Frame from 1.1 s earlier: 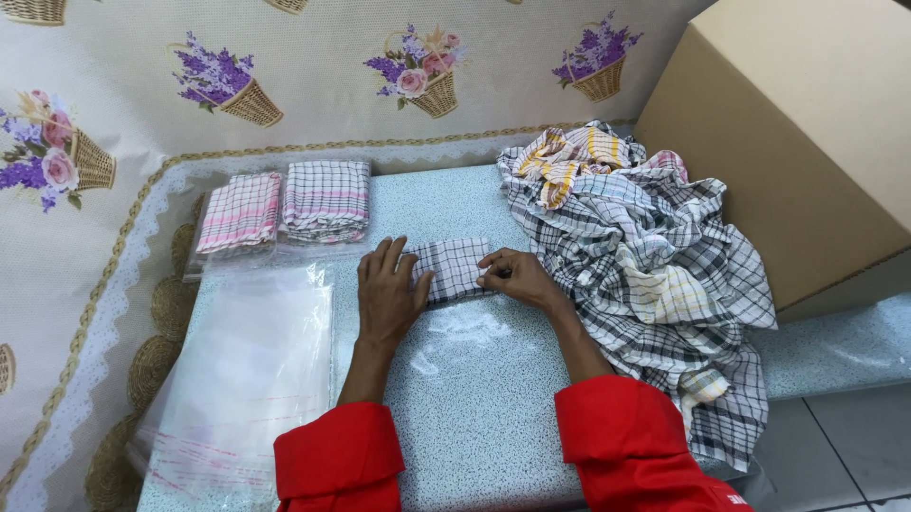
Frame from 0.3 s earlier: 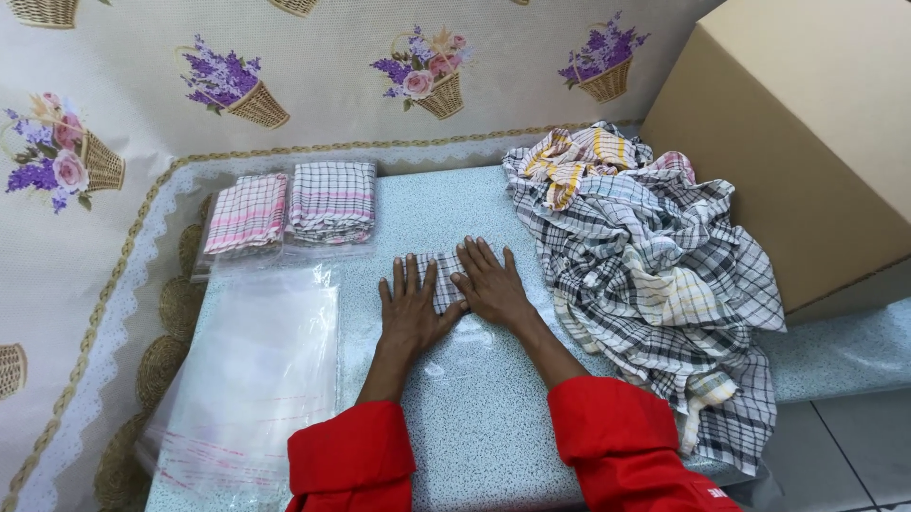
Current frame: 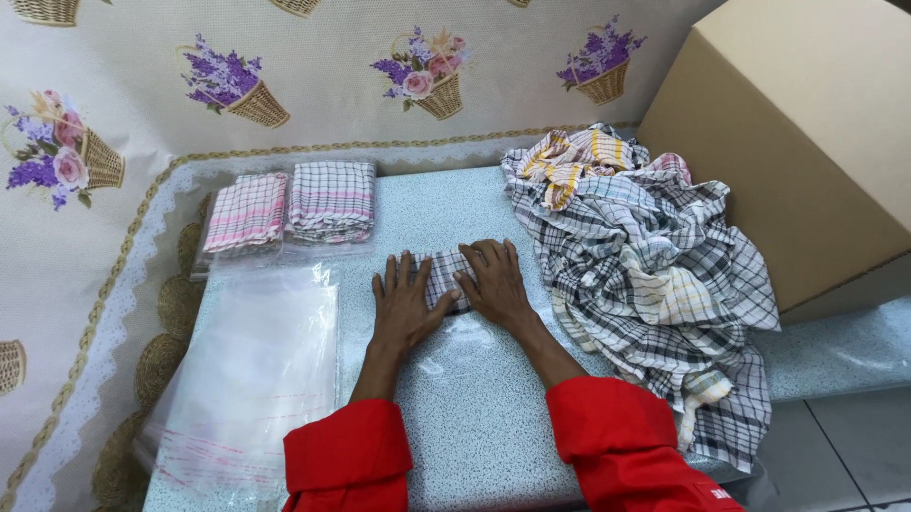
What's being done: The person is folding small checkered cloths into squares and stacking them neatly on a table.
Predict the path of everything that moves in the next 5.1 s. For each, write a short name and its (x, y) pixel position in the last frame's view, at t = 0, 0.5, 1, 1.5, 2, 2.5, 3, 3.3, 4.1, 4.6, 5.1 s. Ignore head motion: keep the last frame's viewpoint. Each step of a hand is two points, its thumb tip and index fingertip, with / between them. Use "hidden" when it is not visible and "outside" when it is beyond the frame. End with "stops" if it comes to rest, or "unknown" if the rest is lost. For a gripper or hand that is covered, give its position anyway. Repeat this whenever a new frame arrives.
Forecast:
folded black-and-white checkered cloth: (448, 280) (454, 278) (460, 278) (467, 282) (467, 284) (486, 290) stops
clear plastic bag: hidden hidden hidden (260, 371) (263, 367) (413, 271) (424, 286) (438, 271) (431, 229) (436, 226) (451, 233)
left hand: (458, 290)/(428, 261) (453, 315)/(447, 312) (472, 318)/(463, 313) (284, 312)/(250, 315) (270, 325)/(261, 328) (387, 249)/(380, 233) (389, 241)/(386, 244) (412, 254)/(397, 239) (460, 276)/(440, 251) (470, 278)/(448, 252) (452, 271)/(448, 253)
right hand: (454, 271)/(459, 246) (458, 262)/(461, 253) (465, 259)/(467, 252) (458, 273)/(462, 261) (462, 279)/(462, 265) (467, 273)/(470, 279) (464, 267)/(444, 260) (477, 251)/(463, 229) (468, 256)/(463, 252) (472, 257)/(457, 241) (469, 255)/(458, 240)

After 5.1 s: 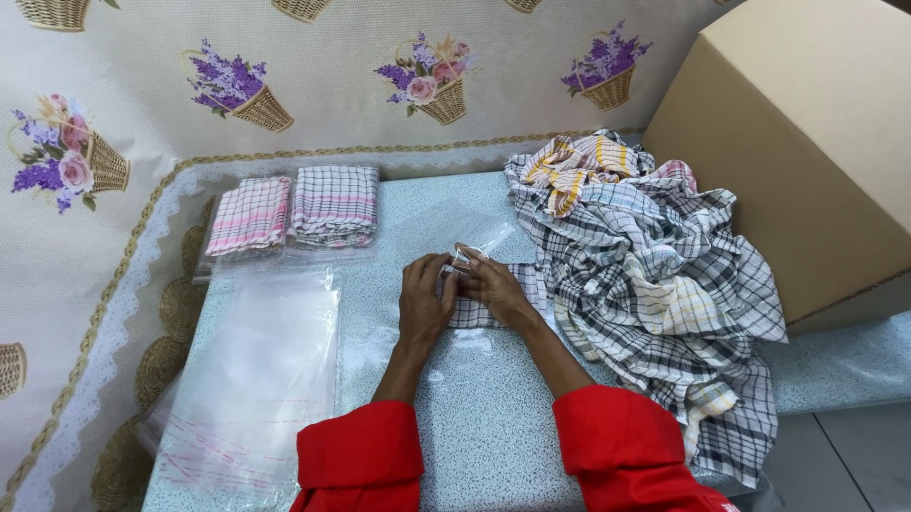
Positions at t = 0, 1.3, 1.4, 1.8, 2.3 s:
clear plastic bag: (453, 239) (393, 226) (389, 225) (407, 252) (420, 241)
left hand: (454, 277)/(449, 258) (407, 256)/(409, 248) (409, 256)/(411, 246) (403, 272)/(404, 267) (425, 281)/(425, 279)
right hand: (471, 261)/(460, 246) (479, 273)/(465, 252) (463, 274)/(457, 249) (459, 310)/(459, 286) (455, 299)/(456, 285)

